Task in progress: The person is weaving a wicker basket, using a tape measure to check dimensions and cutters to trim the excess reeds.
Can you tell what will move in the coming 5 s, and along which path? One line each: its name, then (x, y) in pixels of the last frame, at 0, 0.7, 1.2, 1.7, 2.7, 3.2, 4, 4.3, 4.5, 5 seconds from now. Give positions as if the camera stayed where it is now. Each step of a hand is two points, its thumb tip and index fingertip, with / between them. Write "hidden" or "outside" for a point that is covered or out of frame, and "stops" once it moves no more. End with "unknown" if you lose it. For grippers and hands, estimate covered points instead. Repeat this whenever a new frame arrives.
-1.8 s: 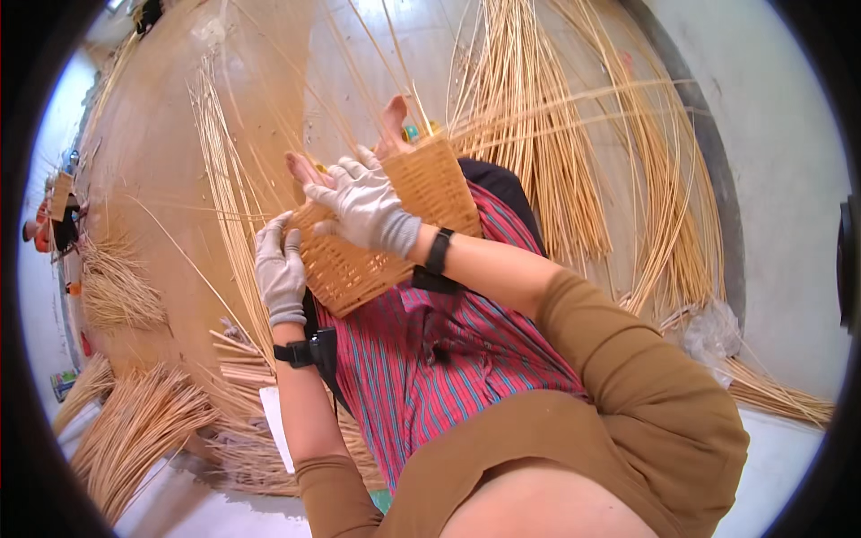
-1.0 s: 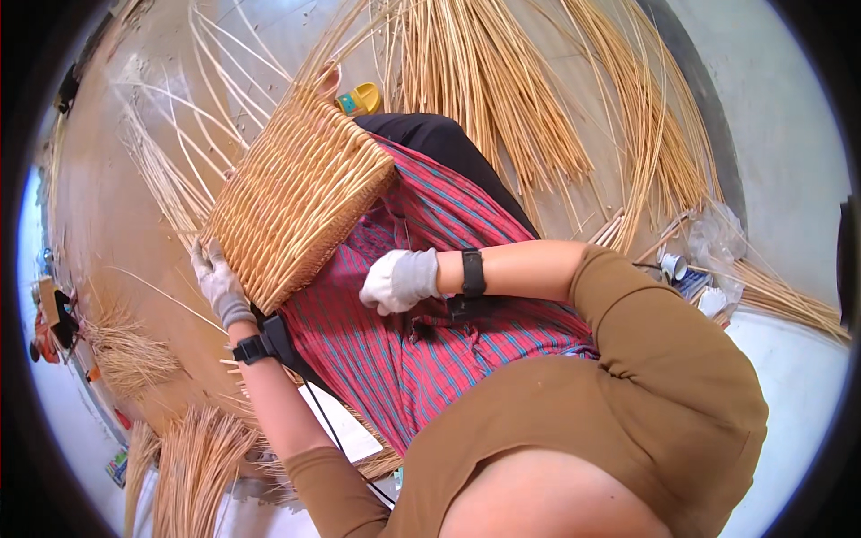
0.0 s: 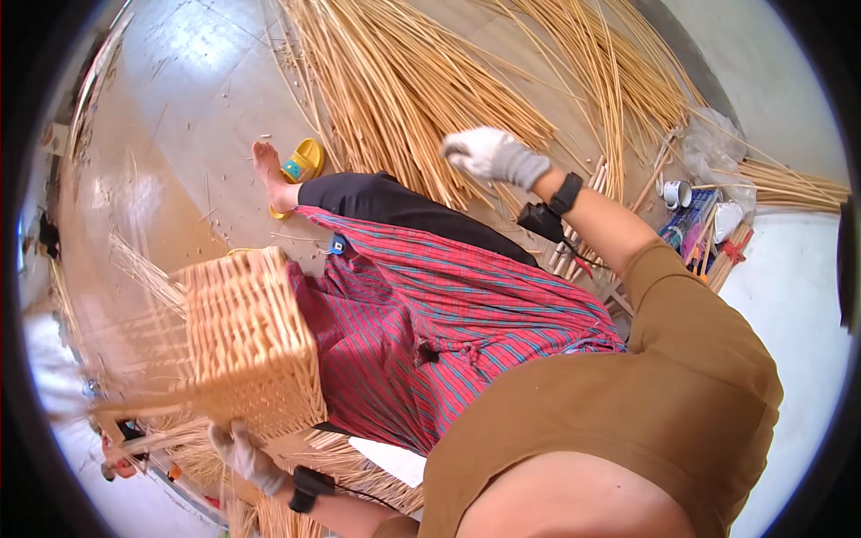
woven wicker basket: (249, 343) (234, 418) (246, 383) (323, 306) (319, 309) (305, 300) (290, 326) (300, 308) (300, 305) (295, 311)
blue tape measure: (338, 245) hidden hidden (412, 337) hidden hidden (377, 322) (416, 297) (422, 295) (418, 301)
red and black handled cutters: (581, 265) hidden hidden hidden hidden hidden (525, 216) (497, 159) (444, 249) (411, 216)
left hand: (234, 419)/(227, 417) (272, 479)/(265, 470) (277, 467)/(264, 464) (281, 330)/(264, 328) (417, 337)/(392, 312) (307, 373)/(317, 365) (334, 311)/(353, 300) (369, 290)/(387, 273) (374, 286)/(383, 270) (368, 299)/(386, 287)
right hand: (450, 159)/(446, 154) (342, 260)/(343, 256) (335, 307)/(330, 296) (422, 359)/(403, 340) (462, 303)/(456, 280) (566, 241)/(567, 239) (529, 196)/(531, 189) (525, 107)/(504, 115) (462, 226)/(460, 185) (440, 216)/(419, 168)

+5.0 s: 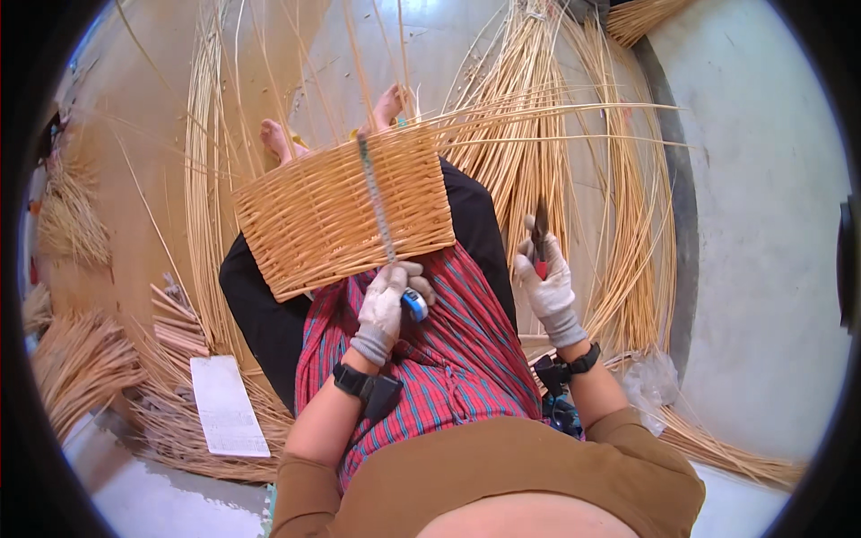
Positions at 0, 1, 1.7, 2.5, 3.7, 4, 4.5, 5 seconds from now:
woven wicker basket: (346, 210) (344, 212) (347, 211) (349, 211) (346, 217) (353, 207) (362, 208) (370, 205)
blue tape measure: (414, 305) (388, 318) (361, 326) (366, 322) hidden hidden hidden hidden
red and black handled cutters: (540, 242) (501, 231) (509, 227) (488, 234) (285, 144) (327, 107) (363, 94) (403, 84)
left hand: (398, 266)/(415, 272) (375, 274)/(387, 286) (341, 283)/(363, 290) (348, 284)/(367, 284) (252, 185)/(244, 190) (280, 168)/(272, 170) (318, 158)/(308, 159) (315, 157)/(305, 156)
right hand: (512, 263)/(527, 225) (478, 248)/(481, 228) (481, 245)/(484, 225) (469, 249)/(471, 229) (300, 114)/(293, 110) (349, 83)/(332, 72) (387, 64)/(371, 65) (431, 69)/(415, 55)

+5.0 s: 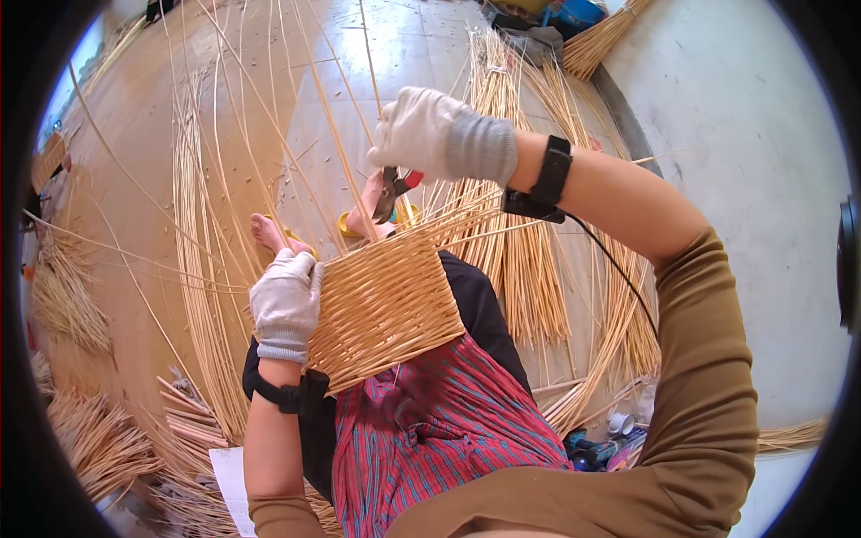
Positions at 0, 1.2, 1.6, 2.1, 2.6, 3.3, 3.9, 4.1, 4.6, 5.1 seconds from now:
woven wicker basket: (377, 307) (353, 315) (358, 309) (361, 329) (348, 320) (348, 315) (349, 315) (349, 315) (347, 315) (357, 314)
blue tape measure: hidden hidden (341, 318) (341, 327) (406, 334) (433, 380) (425, 385) (410, 397) (410, 389) (414, 387)
red and black handled cutters: (393, 190) (406, 360) (363, 220) (354, 273) (445, 285) (446, 277) (440, 281) (442, 281) (435, 283) (420, 298)
left hand: (318, 267)/(308, 267) (433, 399)/(394, 335) (315, 264)/(324, 262) (317, 272)/(327, 276) (378, 292)/(404, 307) (419, 346)/(423, 347) (402, 354)/(416, 354) (387, 365)/(403, 366) (388, 361)/(395, 358) (396, 358)/(402, 357)
right hand: (417, 171)/(400, 158) (404, 395)/(396, 382) (373, 256)/(372, 244) (375, 277)/(365, 259) (427, 316)/(422, 318) (432, 306)/(419, 306) (427, 310)/(417, 310) (429, 310)/(418, 310) (423, 312)/(415, 311) (409, 314)/(422, 302)

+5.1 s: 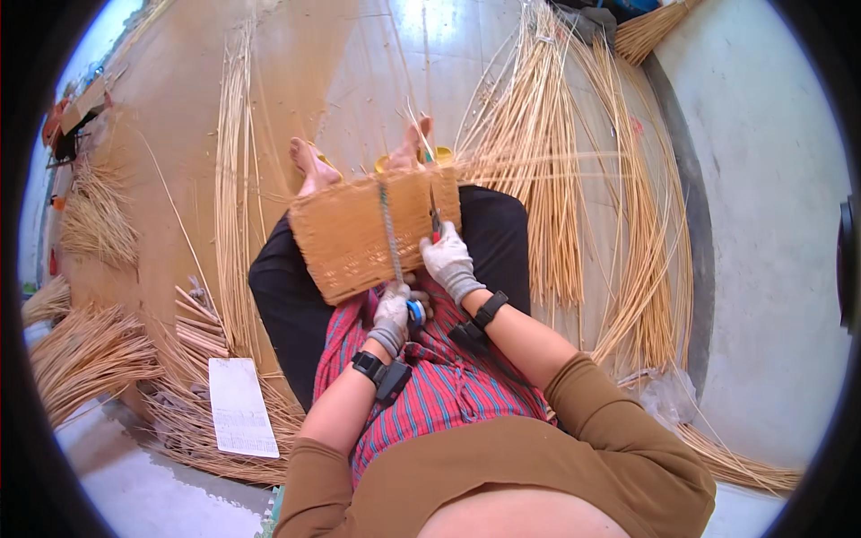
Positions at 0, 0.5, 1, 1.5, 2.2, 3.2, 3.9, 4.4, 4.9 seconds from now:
woven wicker basket: (374, 231) (388, 233) (394, 226) (390, 232) (375, 222) (384, 229) (375, 235) (377, 235) (370, 232)
red and black handled cutters: (436, 225) (435, 238) (389, 230) (367, 223) (342, 216) (318, 187) (340, 196) (560, 250) (471, 173)
long excess reed ends: hidden (424, 64) (424, 282) (444, 252) (446, 260) (437, 339) (484, 332) hidden hidden
left hand: (403, 281)/(409, 282) (330, 245)/(295, 225) (345, 228)/(309, 205) (340, 231)/(312, 204) (356, 227)/(352, 198) (349, 253)/(347, 241) (382, 262)/(376, 245) (215, 388)/(214, 384) (338, 234)/(336, 226)
right hand: (422, 237)/(438, 230) (413, 258)/(426, 252) (383, 257)/(396, 223) (379, 243)/(379, 199) (375, 230)/(373, 197) (332, 171)/(319, 161) (359, 181)/(351, 172) (546, 250)/(560, 249) (488, 187)/(492, 168)

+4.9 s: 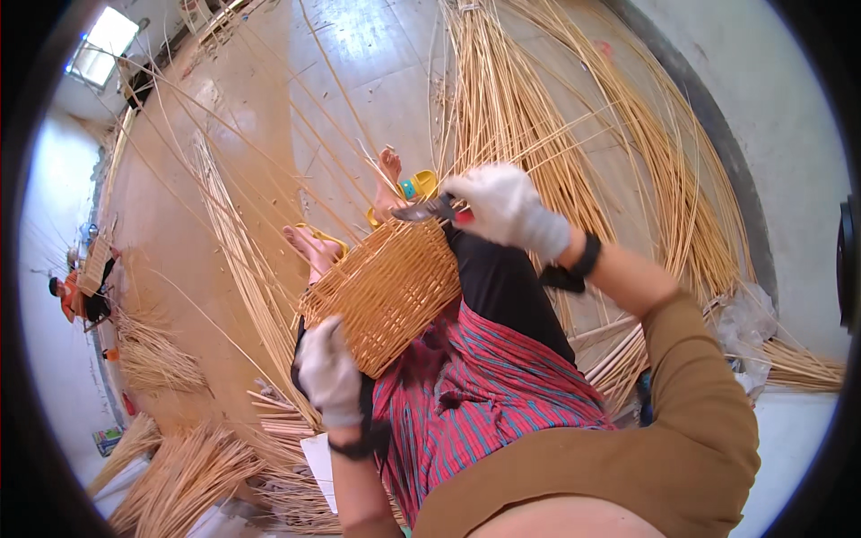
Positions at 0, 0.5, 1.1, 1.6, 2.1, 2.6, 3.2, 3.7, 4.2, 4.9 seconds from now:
woven wicker basket: (383, 293) (380, 298) (382, 300) (361, 317) (357, 317) (353, 312) (362, 312) (353, 300) (349, 295) (349, 295)
red and black handled cutters: (436, 211) (396, 210) (468, 254) (444, 319) (421, 308) (423, 296) (557, 263) (576, 258) (590, 254) (590, 254)
left hand: (340, 328)/(336, 320) (385, 253)/(367, 242) (384, 263)/(370, 258) (362, 299)/(346, 281) (363, 309)/(357, 279) (361, 310)/(361, 274) (365, 312)/(356, 266) (358, 243)/(339, 207) (449, 319)/(442, 293) (310, 374)/(334, 368)
right hand: (460, 217)/(455, 195) (403, 189)/(401, 188) (471, 292)/(484, 283) (442, 351)/(447, 338) (416, 338)/(432, 311) (419, 329)/(431, 305) (542, 275)/(552, 265) (572, 246)/(592, 230) (464, 360)/(436, 319) (486, 346)/(494, 339)

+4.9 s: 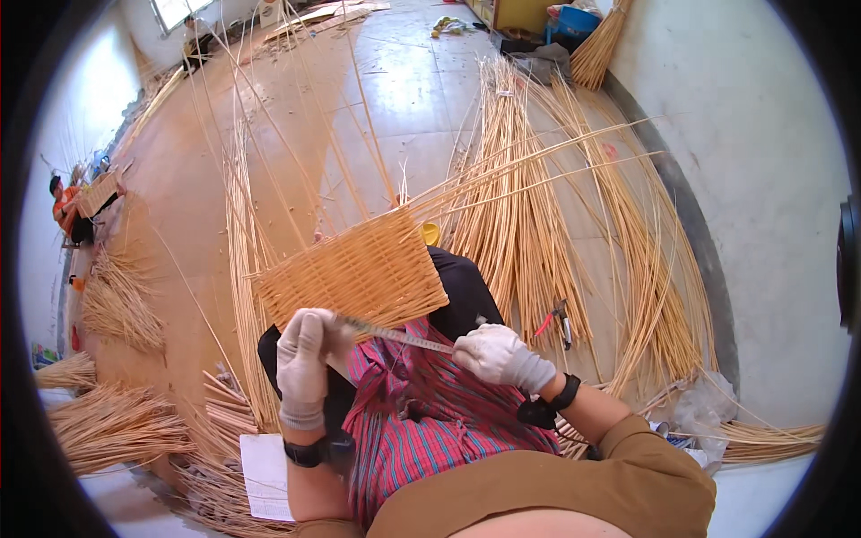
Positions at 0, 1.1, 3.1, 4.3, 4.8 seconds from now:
blue tape measure: (464, 352) (450, 360) (406, 191) (405, 368) (377, 371)
left hand: (310, 317)/(330, 322) (374, 354)/(353, 305) (273, 282)/(268, 279) (352, 333)/(366, 326) (346, 319)/(359, 321)
right hand: (454, 355)/(462, 355) (445, 330)/(445, 343) (400, 201)/(412, 197) (378, 350)/(391, 359) (293, 222)/(298, 224)

